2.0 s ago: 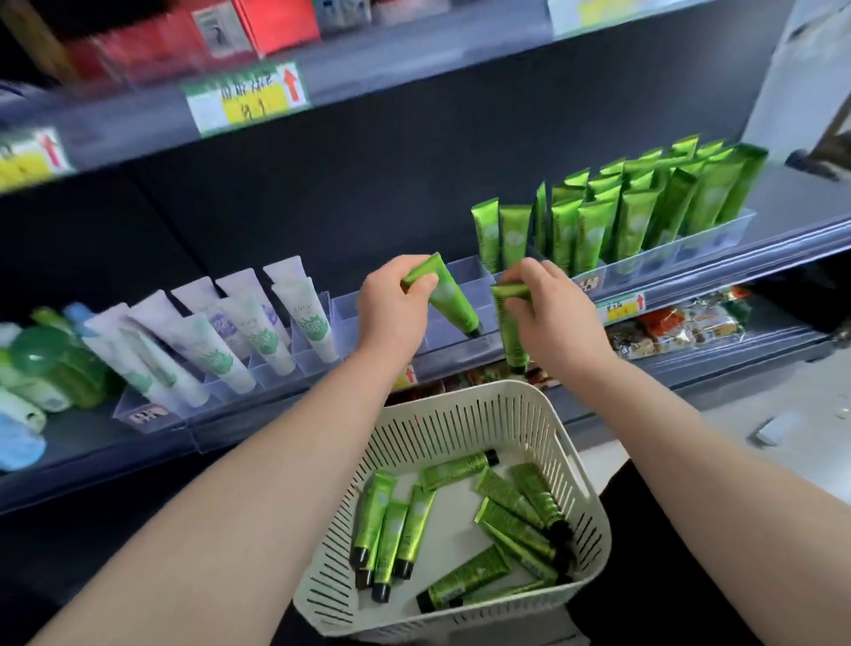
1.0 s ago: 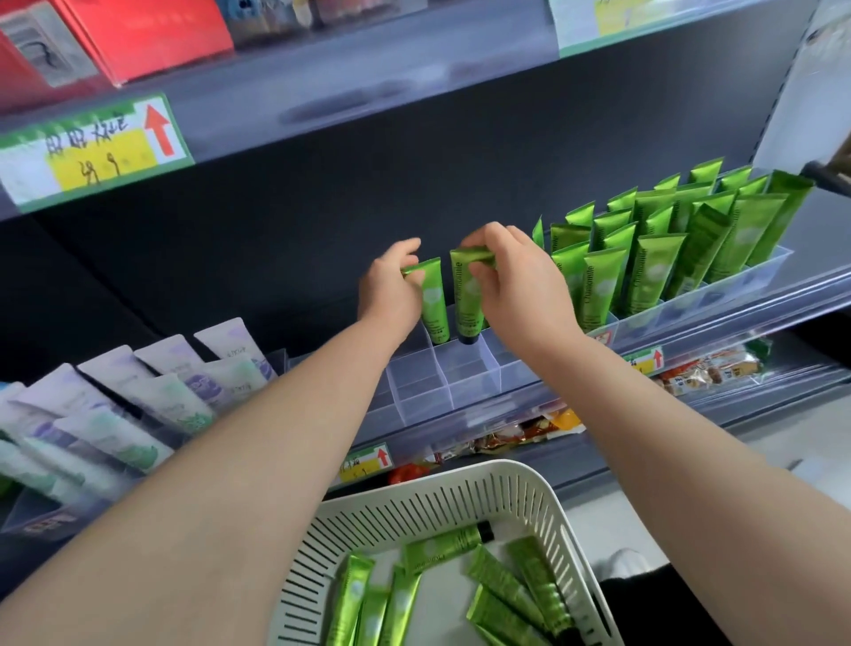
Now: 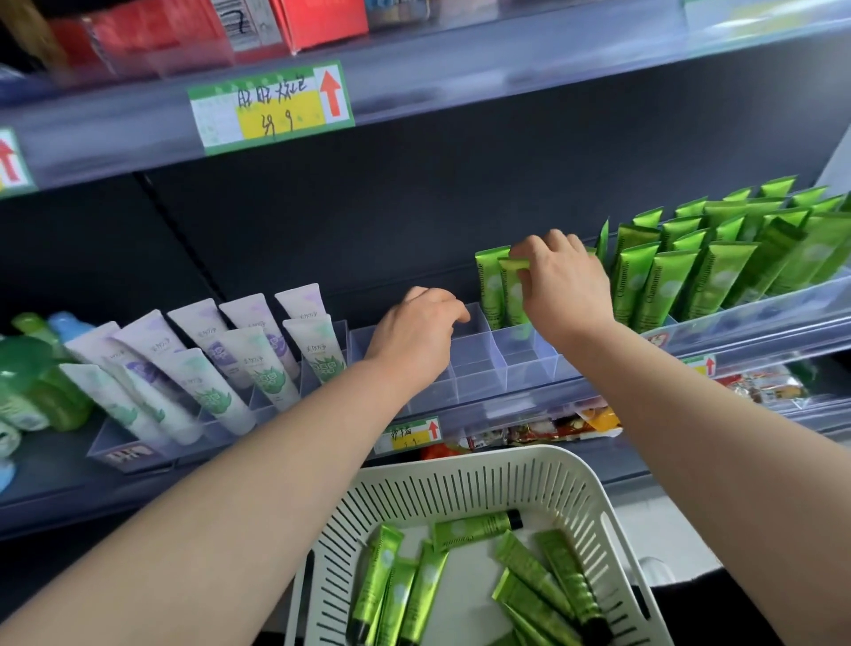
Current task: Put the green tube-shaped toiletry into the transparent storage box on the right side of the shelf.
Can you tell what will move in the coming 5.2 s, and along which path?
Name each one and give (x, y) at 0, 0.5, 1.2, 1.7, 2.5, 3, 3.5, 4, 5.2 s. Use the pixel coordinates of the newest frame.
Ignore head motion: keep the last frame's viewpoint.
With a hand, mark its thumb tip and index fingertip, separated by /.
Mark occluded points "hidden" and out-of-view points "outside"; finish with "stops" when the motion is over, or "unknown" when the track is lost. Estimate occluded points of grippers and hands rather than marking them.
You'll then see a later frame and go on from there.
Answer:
green tube with black cap: (423, 594) (423, 594) (423, 594) (423, 594) (455, 617) (456, 588) (455, 508) (452, 300) (448, 296)
green tube with black cap: (524, 629) (524, 629) (524, 629) (501, 631) (516, 619) (512, 609) (512, 538) (533, 343) (470, 286)
left hand: (436, 319)/(465, 307) (419, 421)/(454, 407) (410, 580)/(433, 566) (406, 596)/(427, 583) (442, 620)/(434, 605) (456, 594)/(446, 584) (456, 494)/(457, 476) (433, 275)/(452, 265) (422, 335)/(429, 322)
right hand: (528, 268)/(519, 246) (522, 407)/(505, 382) (526, 592)/(504, 582) (516, 628)/(481, 603) (487, 574)/(479, 562) (489, 569)/(480, 561) (510, 515)/(492, 505) (552, 305)/(529, 297) (477, 245)/(463, 238)

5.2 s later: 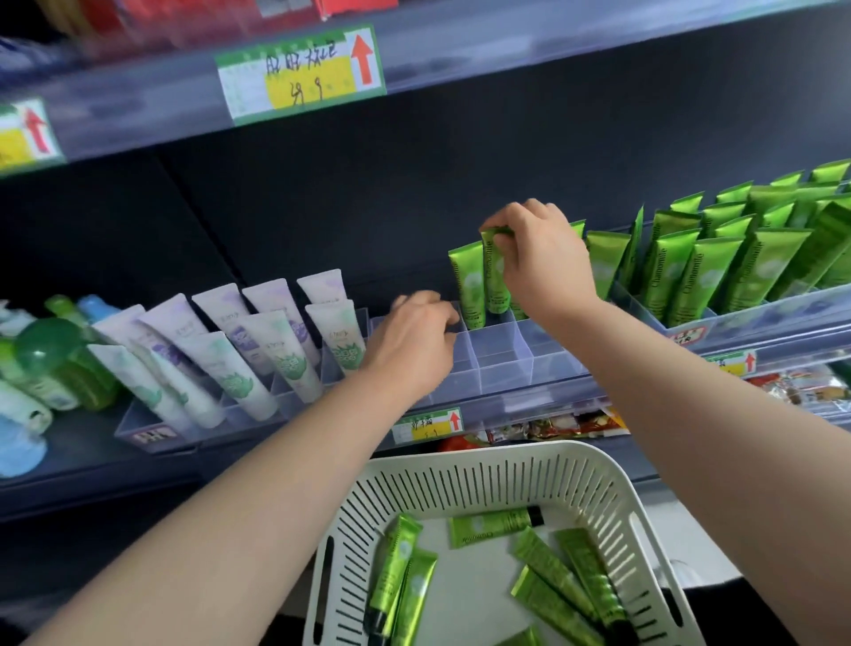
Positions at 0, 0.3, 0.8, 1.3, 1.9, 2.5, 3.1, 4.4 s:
green tube with black cap: (496, 273) (491, 296) (495, 306) stops
green tube with black cap: (523, 639) (523, 639) (523, 639) (523, 639) (523, 639) (523, 639) outside (468, 596)
green tube with black cap: (557, 607) (557, 607) (557, 607) (557, 607) (557, 607) (525, 594) (545, 586) (525, 581)
left hand: (446, 323)/(453, 310) (442, 335)/(454, 321) (450, 338)/(460, 324) (440, 466)/(459, 452) (417, 597)/(439, 577) (434, 601)/(451, 580) outside (473, 581)/(464, 574)
right hand: (506, 229)/(491, 222) (491, 261)/(482, 255) (511, 270)/(491, 239) (525, 461)/(497, 429) (560, 595)/(534, 577) (547, 613)/(522, 569) (543, 576)/(527, 543) (520, 555)/(510, 527)

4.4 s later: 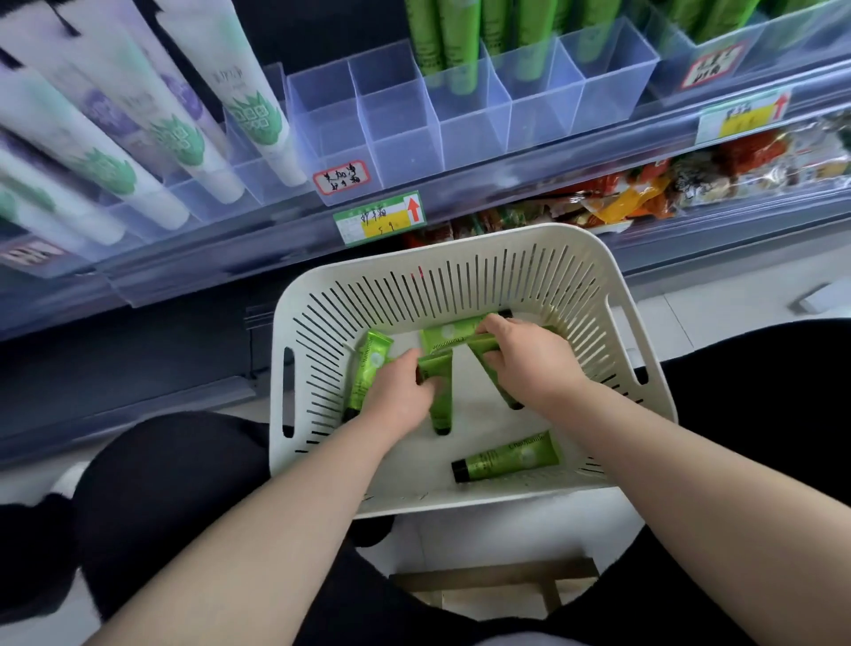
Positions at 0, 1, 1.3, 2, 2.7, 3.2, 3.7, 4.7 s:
green tube with black cap: (439, 388) outside (362, 25) (360, 40) stops
green tube with black cap: (495, 369) outside outside outside (382, 23) stops
left hand: (444, 374)/(434, 370) outside outside (289, 60)/(333, 51) (308, 98)/(346, 82) (348, 183)/(372, 172) (380, 361)/(396, 347) (401, 397)/(415, 385)
right hand: (490, 345)/(480, 322) outside outside outside outside (437, 160)/(421, 121) (477, 369)/(466, 351) (542, 464)/(521, 452)

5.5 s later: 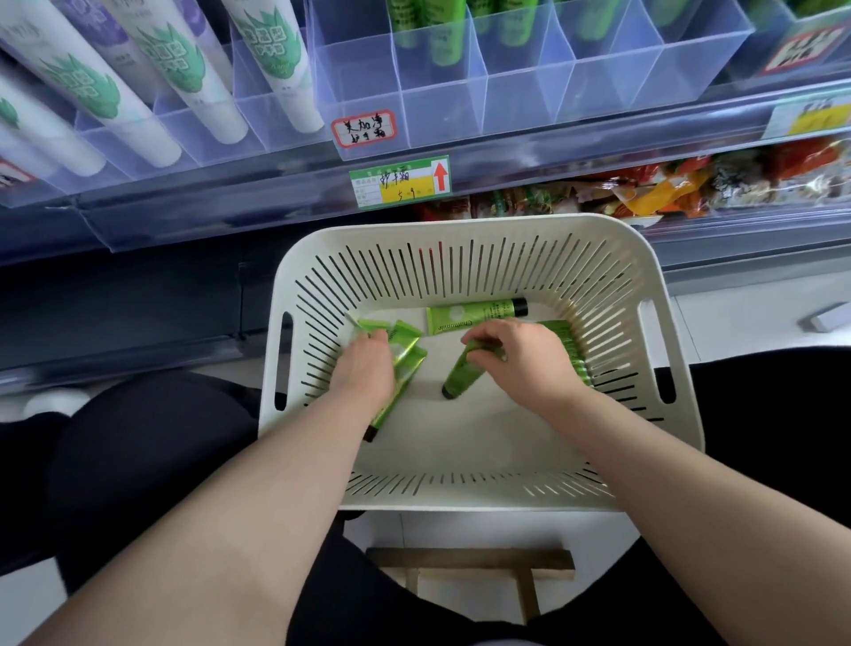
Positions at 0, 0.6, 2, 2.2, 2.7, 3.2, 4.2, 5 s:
green tube with black cap: (398, 341) (414, 327) outside outside outside stops
green tube with black cap: (467, 369) (480, 347) outside outside outside outside outside outside
green tube with black cap: (531, 361) (531, 361) (531, 361) (531, 361) (531, 361) (531, 361) (531, 361) (507, 339)
left hand: (379, 362)/(381, 346) (426, 311)/(411, 292) outside outside outside (252, 29)/(292, 15) (378, 254)/(413, 245) (386, 363)/(398, 347)
right hand: (473, 349)/(464, 333) (481, 317)/(464, 299) outside outside outside outside (556, 267)/(521, 245) (526, 354)/(518, 330)

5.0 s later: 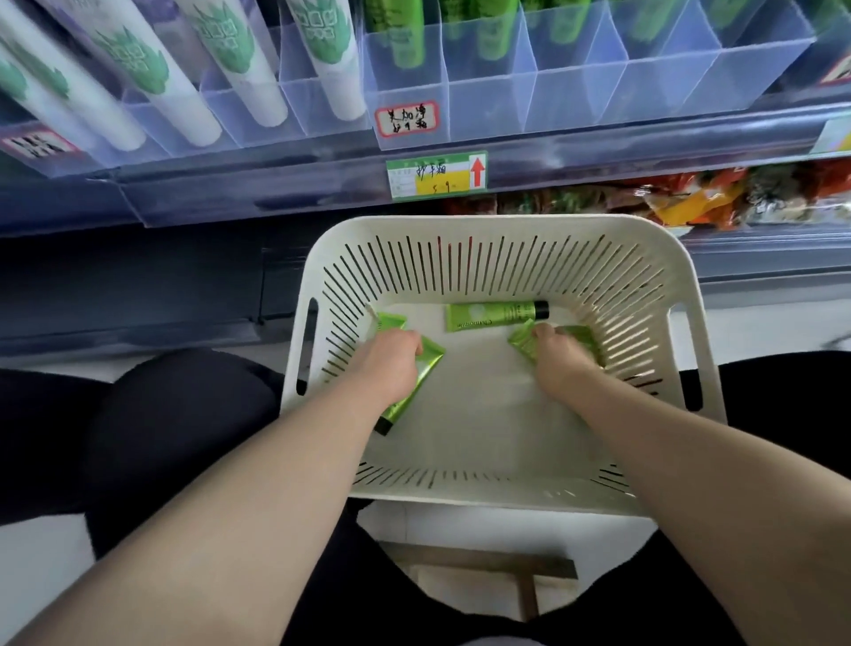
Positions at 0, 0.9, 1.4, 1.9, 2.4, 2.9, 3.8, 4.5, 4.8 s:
green tube with black cap: (411, 384) (436, 362) (444, 323) (440, 59) outside outside (403, 51) stops
green tube with black cap: (527, 341) (512, 343) (503, 355) (571, 160) outside outside (492, 79) stops
green tube with black cap: (582, 342) (582, 342) (582, 342) (582, 342) (582, 342) (582, 342) (582, 342) (577, 364) (544, 354)
left hand: (405, 357)/(417, 341) (412, 366)/(421, 342) (444, 329)/(441, 326) outside outside outside (366, 204)/(414, 180) (414, 363)/(443, 348) (429, 364)/(456, 345)
right hand: (546, 357)/(538, 333) (500, 345)/(502, 323) (517, 337)/(507, 322) (631, 102)/(597, 78) outside outside (497, 137)/(465, 88) (572, 373)/(559, 329) (554, 382)/(554, 322)

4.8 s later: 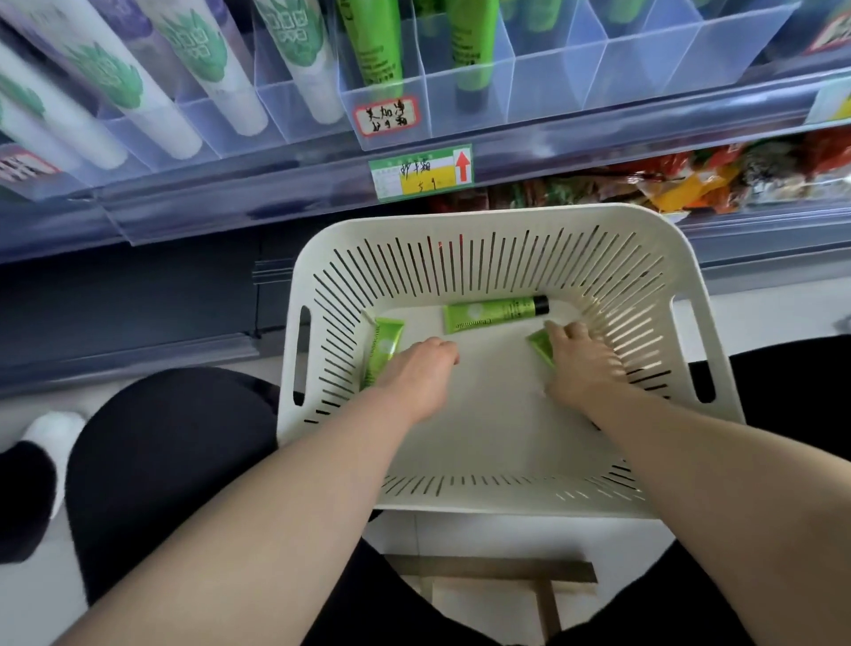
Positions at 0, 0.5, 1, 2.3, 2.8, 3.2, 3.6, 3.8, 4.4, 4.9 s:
green tube with black cap: (495, 312) (500, 309) (504, 321) outside outside outside outside stops
green tube with black cap: (547, 350) (541, 330) (529, 328) (750, 63) outside outside outside stops
left hand: (429, 367)/(455, 346) (458, 349)/(484, 296) (470, 342)/(471, 314) outside outside outside outside (489, 41)/(552, 38) (388, 320)/(402, 304) (384, 369)/(379, 342)
right hand: (558, 378)/(554, 317) (547, 331)/(547, 326) (529, 331)/(535, 310) outside outside outside outside (633, 70)/(582, 16) (525, 317)/(498, 293) (500, 318)/(479, 291)

